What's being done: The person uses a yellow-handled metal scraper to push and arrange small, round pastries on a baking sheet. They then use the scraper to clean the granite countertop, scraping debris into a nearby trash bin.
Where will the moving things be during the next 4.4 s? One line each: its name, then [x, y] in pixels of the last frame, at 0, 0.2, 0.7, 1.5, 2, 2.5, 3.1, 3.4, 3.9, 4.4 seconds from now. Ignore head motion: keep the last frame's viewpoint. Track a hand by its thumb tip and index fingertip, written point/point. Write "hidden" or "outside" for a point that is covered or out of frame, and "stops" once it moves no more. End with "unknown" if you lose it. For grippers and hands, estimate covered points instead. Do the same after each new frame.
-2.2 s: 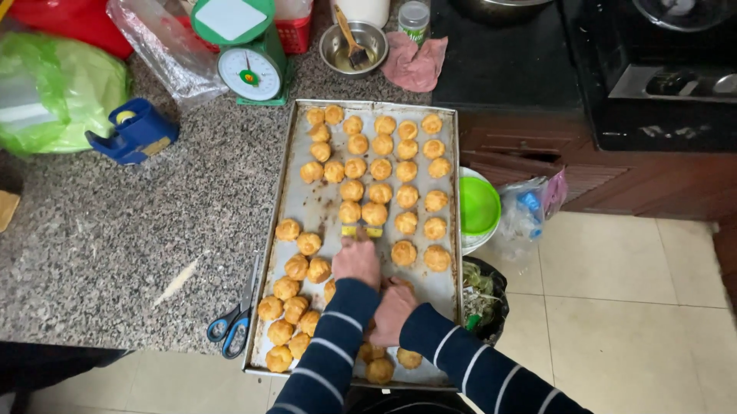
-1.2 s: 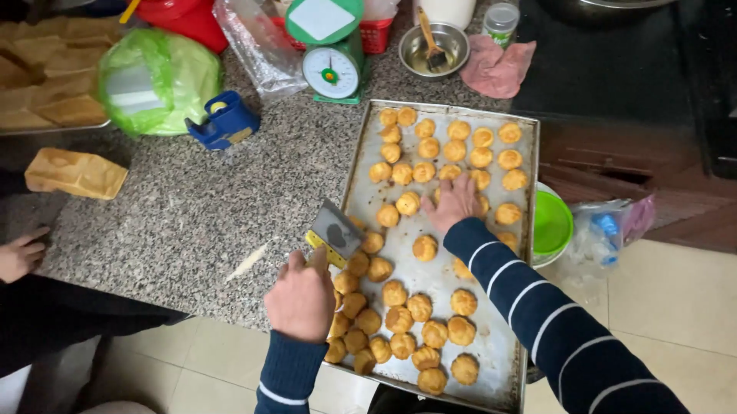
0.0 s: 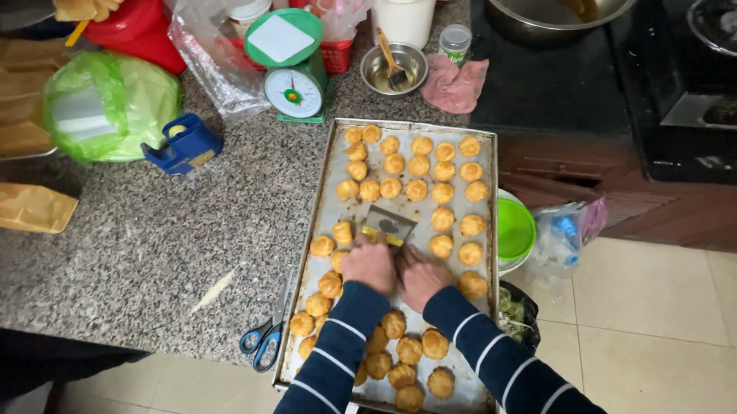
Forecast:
yellow-handled metal scraper: [385, 233] [393, 227] [400, 218] [405, 196] [395, 184] [350, 210] [334, 374] [332, 396] outside outside
left hand: [389, 261]/[381, 248] [394, 256]/[388, 236] [404, 243]/[400, 243] [406, 210]/[401, 200] [394, 199]/[397, 204] [331, 217]/[332, 221] outside/[315, 389] outside/[311, 413] outside outside
right hand: [391, 275]/[398, 260] [400, 287]/[406, 288] [405, 267]/[401, 280] [399, 265]/[401, 283] [382, 291]/[404, 281] [380, 284]/[401, 255] [437, 312]/[439, 290] [406, 399]/[411, 364] [388, 404]/[384, 370] [376, 333]/[373, 307]

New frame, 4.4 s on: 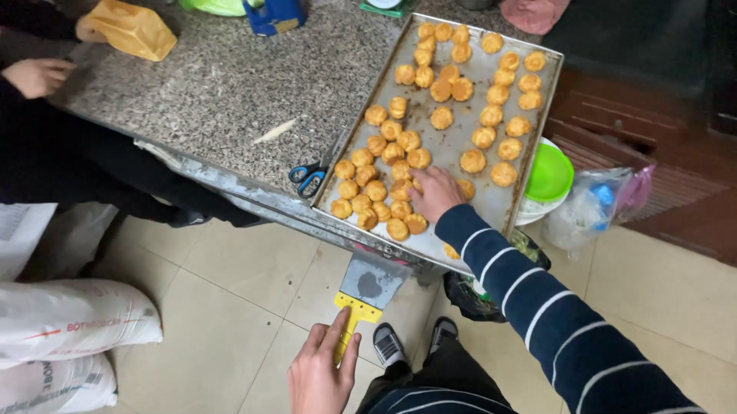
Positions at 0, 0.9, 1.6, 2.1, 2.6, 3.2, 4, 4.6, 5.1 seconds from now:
yellow-handled metal scraper: [362, 301] [387, 299] [445, 282] [452, 255] [464, 227] [464, 245] [458, 196] [476, 196] [481, 177]
round golden pastry: [451, 250] [451, 250] [451, 250] [454, 232] [460, 214] [461, 227] hidden hidden hidden
left hand: [356, 337]/[345, 308] [383, 332]/[369, 303] [441, 317]/[435, 294] [451, 286]/[443, 262] [459, 254]/[455, 229] [452, 257]/[450, 269] [448, 235]/[433, 233] [470, 224]/[469, 206] [476, 199]/[474, 181]
right hand: [408, 188]/[410, 168] [451, 158]/[451, 157] [510, 244]/[520, 235] [494, 253]/[507, 236] [493, 253]/[504, 236] [466, 208]/[480, 186] [511, 210]/[522, 196] [505, 220]/[518, 199] [505, 221]/[517, 199]

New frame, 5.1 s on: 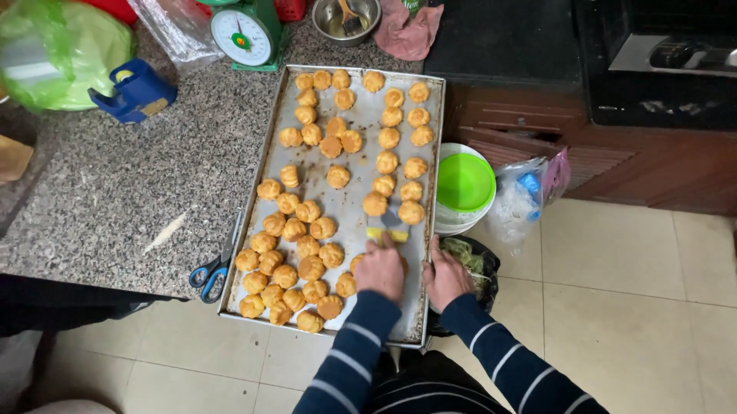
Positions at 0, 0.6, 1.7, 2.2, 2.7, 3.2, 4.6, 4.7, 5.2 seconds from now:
yellow-handled metal scraper: [388, 231] [367, 239] [357, 223] [388, 206] [395, 190] [397, 176] [315, 173] [323, 171] [350, 161]
round golden pastry: [411, 212] [404, 242] hidden hidden hidden hidden hidden hidden hidden
left hand: [388, 257]/[384, 235] [359, 267]/[360, 251] [358, 254]/[348, 230] [391, 231]/[383, 214] [395, 213]/[391, 193] [399, 193]/[393, 176] [304, 210]/[299, 178] [312, 205]/[308, 174] [353, 199]/[340, 165]
right hand: [426, 265]/[434, 236] [422, 214]/[428, 198] [422, 212]/[436, 191] [426, 224]/[434, 197] [425, 225]/[433, 196] [427, 228]/[435, 199] [381, 179]/[382, 184] [393, 171]/[390, 166] [407, 179]/[411, 172]

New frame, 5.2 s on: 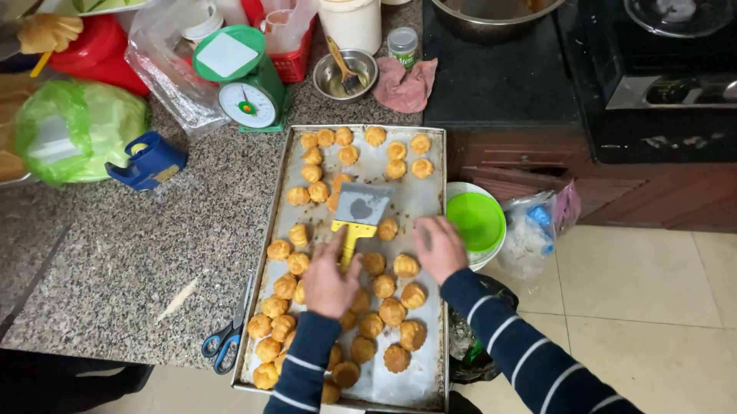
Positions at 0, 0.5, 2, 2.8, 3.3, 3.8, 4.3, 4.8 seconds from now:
yellow-handled metal scraper: [356, 223] [398, 208] [342, 240] [373, 325] [396, 331] [366, 316] [218, 299] [136, 272]
metal baking sheet: [351, 260] [352, 251] [356, 265] [356, 265] [356, 265] [356, 265] [362, 265] [367, 260]
left hand: [362, 261]/[346, 227] [396, 234]/[395, 216] [331, 263]/[338, 254] [346, 369]/[356, 338] [365, 365]/[381, 340] [336, 352]/[338, 324] [218, 337]/[199, 312] [150, 290]/[132, 282]
right hand: [413, 232]/[417, 224] [438, 246]/[446, 226] [393, 246]/[407, 215] [393, 235]/[378, 245] [423, 277]/[427, 283] [451, 311]/[457, 322] [441, 269]/[440, 282] [472, 318]/[486, 303]

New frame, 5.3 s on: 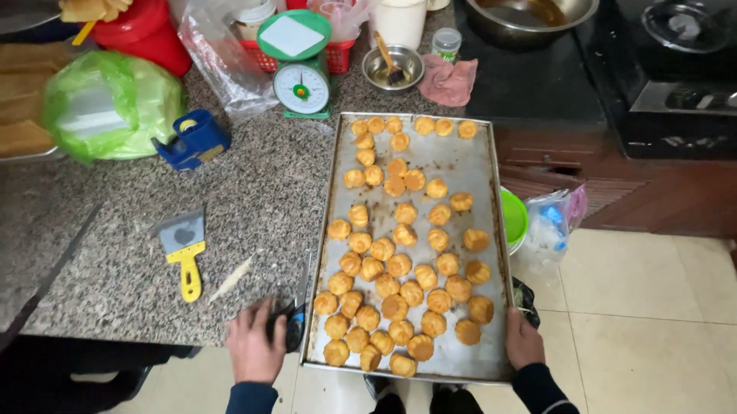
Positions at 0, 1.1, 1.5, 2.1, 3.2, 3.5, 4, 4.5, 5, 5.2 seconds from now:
yellow-handled metal scraper: [185, 250] [185, 250] [185, 250] [185, 250] [185, 250] [185, 250] [188, 246] [130, 276] [97, 259] [98, 221]
metal baking sheet: [411, 241] [480, 252] [506, 218] [478, 175] [478, 154] stops
blue and black scissors: [296, 313] [296, 313] [296, 313] [300, 302] [307, 313] [363, 301] [399, 296] [383, 292] [353, 277] [350, 282]
left hand: [282, 317]/[267, 296] [378, 316]/[370, 301] [396, 292]/[366, 268] [318, 296]/[308, 282] [321, 335]/[294, 306] [376, 321]/[355, 279] [208, 273]/[176, 268] [110, 264]/[107, 275] [110, 262]/[99, 270] [106, 231]/[97, 236]
right hand: [514, 308]/[509, 318] [599, 325]/[581, 335] [590, 296]/[569, 313] [459, 254]/[453, 263] [410, 238]/[409, 260] [360, 288]/[348, 289] [392, 276]/[385, 290] [373, 274]/[368, 286] [350, 260]/[343, 274] [349, 260]/[341, 278]

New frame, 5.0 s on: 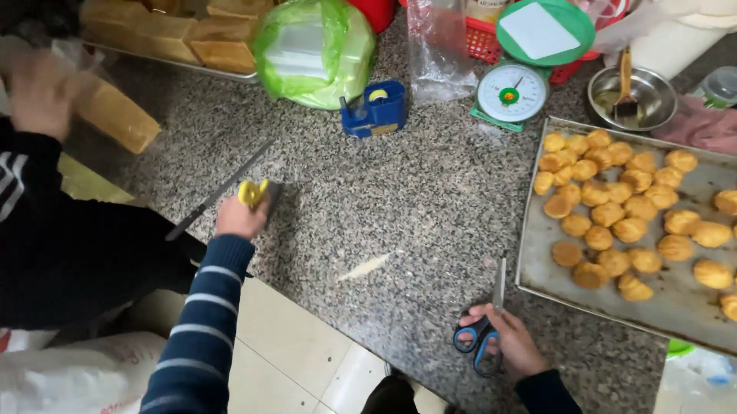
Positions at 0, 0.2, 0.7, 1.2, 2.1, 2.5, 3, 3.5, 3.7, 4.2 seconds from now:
yellow-handled metal scraper: [258, 194] [268, 158] [385, 253] [412, 289] [454, 305] [436, 258] [447, 244] [475, 346] [400, 288] [387, 236]
blue and black scissors: [486, 328] [482, 332] [481, 332] [521, 372] [547, 399] [555, 409] outside outside outside outside
left hand: [266, 201]/[255, 203] [270, 170]/[261, 170] [378, 264]/[389, 246] [401, 303]/[390, 282] [441, 318]/[448, 298] [419, 257]/[425, 240] [436, 248]/[456, 226] [474, 348]/[509, 327] [391, 297]/[397, 262] [374, 251]/[372, 242]
right hand: [487, 305]/[471, 313] [488, 307]/[469, 318] [482, 307]/[468, 316] [516, 340]/[501, 350] [547, 365]/[526, 376] [558, 377]/[538, 387] [577, 389]/[554, 398] [582, 403]/[558, 410] [585, 407]/outside [591, 412]/outside

